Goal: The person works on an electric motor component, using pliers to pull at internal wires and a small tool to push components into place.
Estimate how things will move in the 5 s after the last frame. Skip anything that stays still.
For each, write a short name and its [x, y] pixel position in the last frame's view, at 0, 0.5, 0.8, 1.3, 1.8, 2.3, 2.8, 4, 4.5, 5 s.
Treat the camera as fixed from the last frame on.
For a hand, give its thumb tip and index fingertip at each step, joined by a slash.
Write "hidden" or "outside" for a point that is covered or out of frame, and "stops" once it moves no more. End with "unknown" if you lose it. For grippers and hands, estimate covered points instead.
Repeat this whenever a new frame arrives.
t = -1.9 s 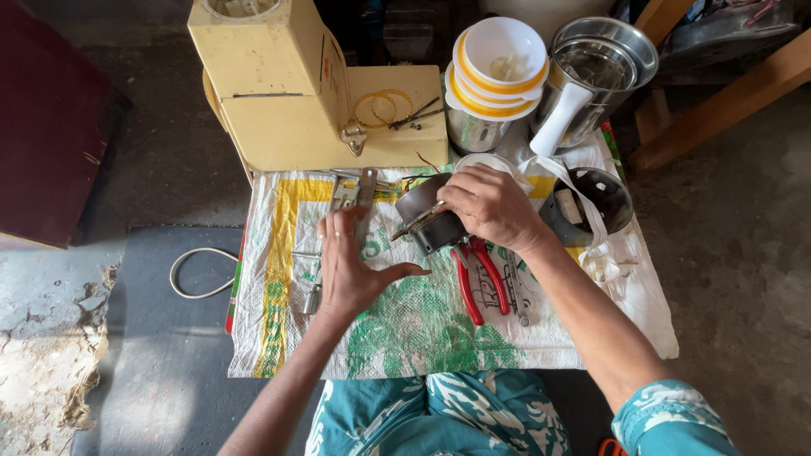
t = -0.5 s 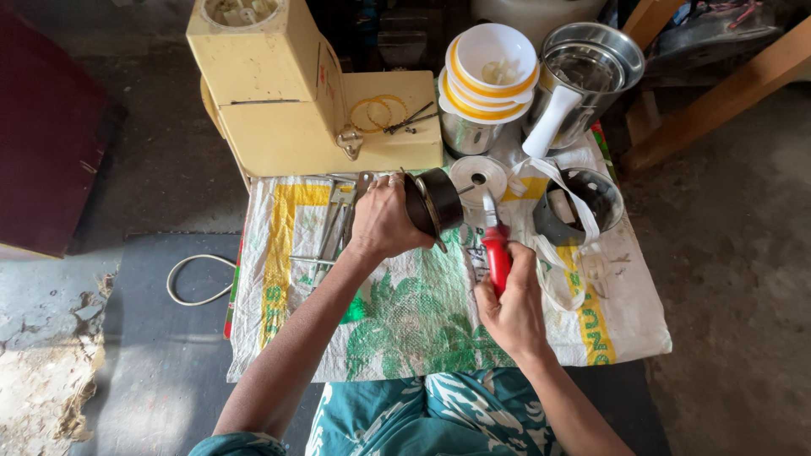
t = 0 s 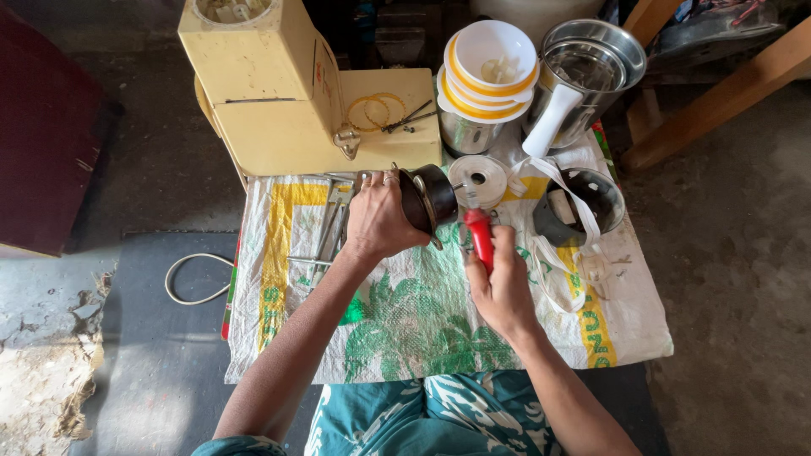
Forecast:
red-handled pliers: [478, 228] [480, 239] [465, 237] [476, 239] [478, 235] [467, 222] [463, 227] [464, 219] [469, 218] [458, 220]
black motor end cover: [435, 194] [432, 193] [431, 191] [433, 198] [434, 198] [438, 196] [447, 207] [430, 199] stops
left hand: [428, 240]/[391, 172] [424, 236]/[384, 166] [424, 232]/[389, 164] [421, 235]/[391, 168] [419, 237]/[391, 168] [417, 234]/[404, 168] [414, 231]/[410, 187] [418, 235]/[386, 170] stops
right hand: [469, 254]/[480, 238] [473, 267]/[482, 253] [468, 267]/[475, 260] [469, 262]/[479, 254] [474, 260]/[481, 244] [470, 250]/[480, 232] [463, 250]/[471, 233] [484, 258]/[498, 212] [486, 256]/[502, 212] [473, 247]/[491, 206]

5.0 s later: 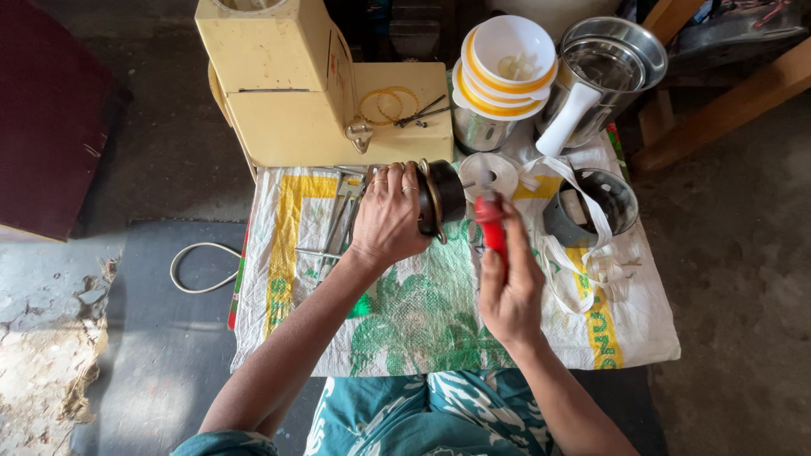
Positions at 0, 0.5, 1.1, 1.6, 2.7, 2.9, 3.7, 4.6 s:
red-handled pliers: [489, 218] [472, 226] [503, 213] [481, 230] [505, 237] [509, 245] stops
motor body with copper windings: [413, 200] [407, 201] [410, 204] [411, 204] [404, 207] [408, 208] [423, 219] [425, 218]
black motor end cover: [445, 193] [435, 192] [440, 194] [441, 195] [434, 199] [438, 202] [464, 214] [471, 213]
rotor with steel shaft: [468, 185] [466, 184] [464, 183] [465, 183] [458, 187] [467, 192] [490, 213] [492, 210]
left hand: [422, 231]/[403, 163] [424, 225]/[396, 163] [431, 234]/[403, 193] [431, 236]/[402, 192] [422, 240]/[401, 193] [424, 244]/[404, 184] [428, 261]/[425, 187] [426, 260]/[420, 187]
right hand: [486, 246]/[504, 205] [481, 249]/[490, 211] [508, 274]/[528, 228] [487, 255]/[498, 214] [502, 259]/[528, 226] [485, 246]/[525, 207] [464, 244]/[458, 185] [475, 248]/[465, 183]

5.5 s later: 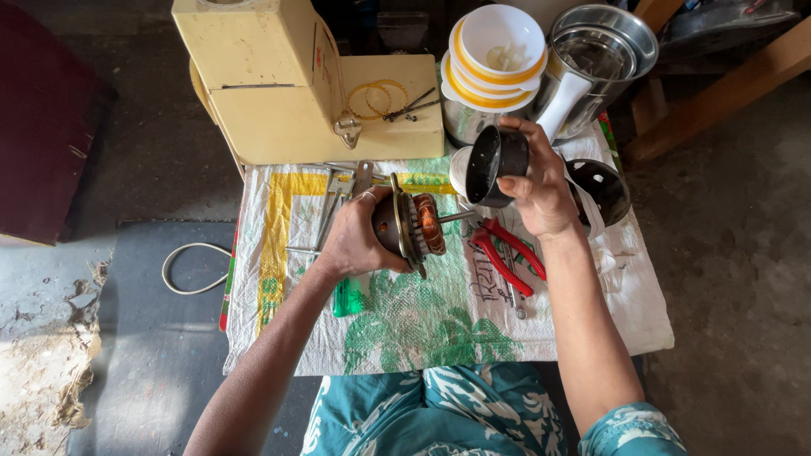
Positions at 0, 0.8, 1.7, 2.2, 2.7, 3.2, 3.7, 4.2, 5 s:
motor body with copper windings: [405, 225] [410, 238] [411, 222] [414, 217] [419, 218] [422, 220] [422, 219] [419, 220] [431, 220]
black motor end cover: [497, 167] [369, 57] [388, 77] stops
left hand: [406, 265]/[395, 193] [407, 271]/[397, 203] [415, 265]/[406, 193] [425, 252]/[403, 184] [427, 250]/[416, 187] [426, 254]/[417, 189] [426, 246]/[415, 188] [430, 259]/[418, 186] [421, 240]/[413, 241]
right hand: [504, 193]/[505, 125] [357, 84]/[358, 23] [467, 187]/[467, 161] [419, 249]/[437, 175] [419, 251]/[450, 174] [422, 249]/[452, 177] [421, 253]/[452, 178] [447, 226]/[453, 210] [466, 228]/[476, 232]

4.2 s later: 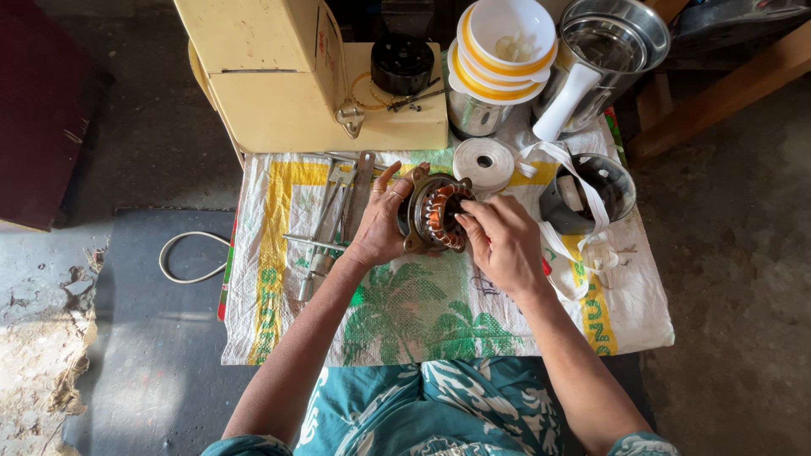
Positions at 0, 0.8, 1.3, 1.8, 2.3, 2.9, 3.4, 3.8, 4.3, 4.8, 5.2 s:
motor body with copper windings: [430, 212] [441, 212] [434, 201] [432, 204] [448, 219] [443, 221] [446, 222] [446, 224] [443, 222] [428, 210] [422, 208]
rotor with steel shaft: [455, 213] [471, 215] [461, 216] [456, 218] hidden hidden hidden hidden hidden [459, 235] [482, 244]
left hand: [439, 251]/[429, 177] [431, 232]/[422, 233] [418, 196]/[413, 194] [413, 198]/[413, 193] [428, 242]/[440, 218] [434, 266]/[444, 232] [438, 236]/[430, 234] [442, 216]/[406, 192] [439, 208]/[396, 182] [417, 195]/[386, 184] [405, 195]/[385, 184]
right hand: [458, 218]/[465, 202] [476, 221]/[486, 225] [465, 214]/[472, 228] [458, 221]/[464, 230] [468, 253]/[456, 247] [468, 260]/[455, 253] [468, 257]/[454, 250] [465, 253]/[459, 240] [463, 255]/[456, 249] [468, 259]/[471, 267] [500, 274]/[500, 281]

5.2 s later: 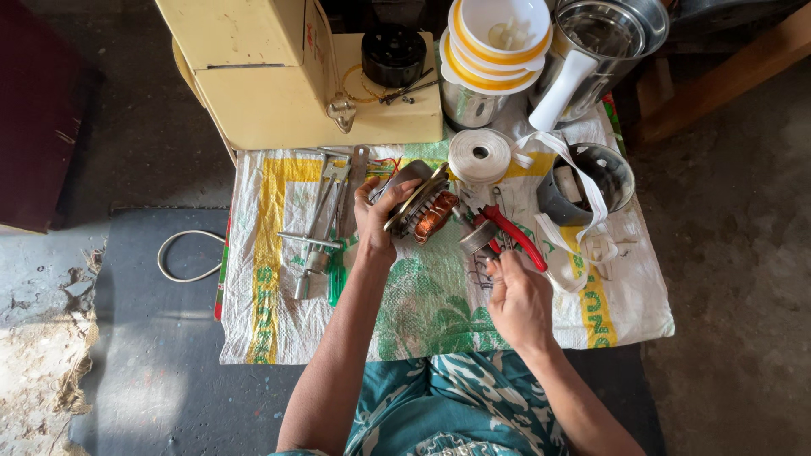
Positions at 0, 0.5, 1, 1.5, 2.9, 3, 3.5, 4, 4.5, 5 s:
motor body with copper windings: [417, 201] [415, 200] [413, 196] [412, 197] [432, 202] [436, 203] [444, 202] stops
rotor with steel shaft: [478, 237] [386, 75] [349, 36] [347, 49] [358, 67] stops
left hand: [398, 188]/[379, 178] [398, 189]/[380, 180] [398, 186]/[381, 180] [400, 185]/[381, 179] [437, 200]/[376, 171] [439, 204]/[376, 175] [458, 213]/[388, 169] [453, 210]/[393, 169] [450, 206]/[390, 168] [454, 202]/[387, 169]
right hand: [497, 267]/[497, 274] [407, 94]/[408, 116] [353, 47]/[357, 69] [349, 65]/[358, 81] [462, 226]/[482, 150] [449, 248]/[474, 159] [459, 236]/[463, 164] [446, 238]/[465, 171] [447, 239]/[461, 173] [449, 234]/[463, 182]

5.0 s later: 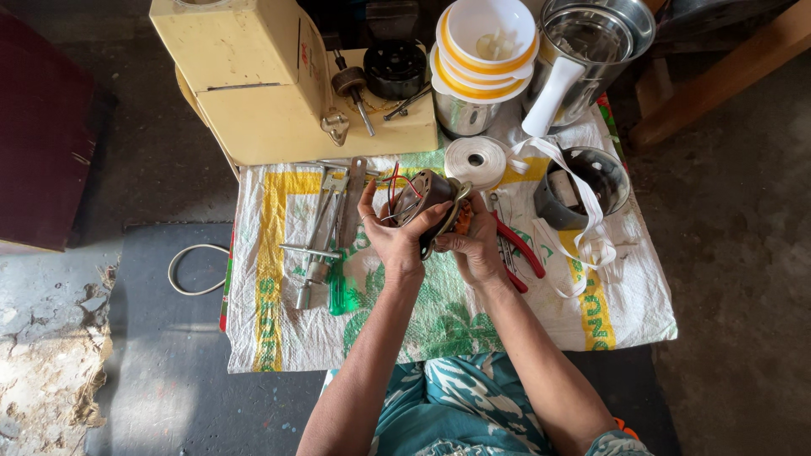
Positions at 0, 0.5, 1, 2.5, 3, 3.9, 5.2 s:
left hand: [440, 212]/[376, 181] [441, 213]/[376, 183] [449, 219]/[368, 165] [432, 259]/[411, 135] [435, 246]/[411, 135] [440, 251]/[407, 128] [428, 250]/[422, 119]
right hand: [438, 243]/[452, 191] [438, 244]/[454, 190] [440, 253]/[449, 187] [422, 207]/[428, 195] [416, 222]/[436, 194] [447, 226]/[456, 222] [424, 262]/[428, 165]

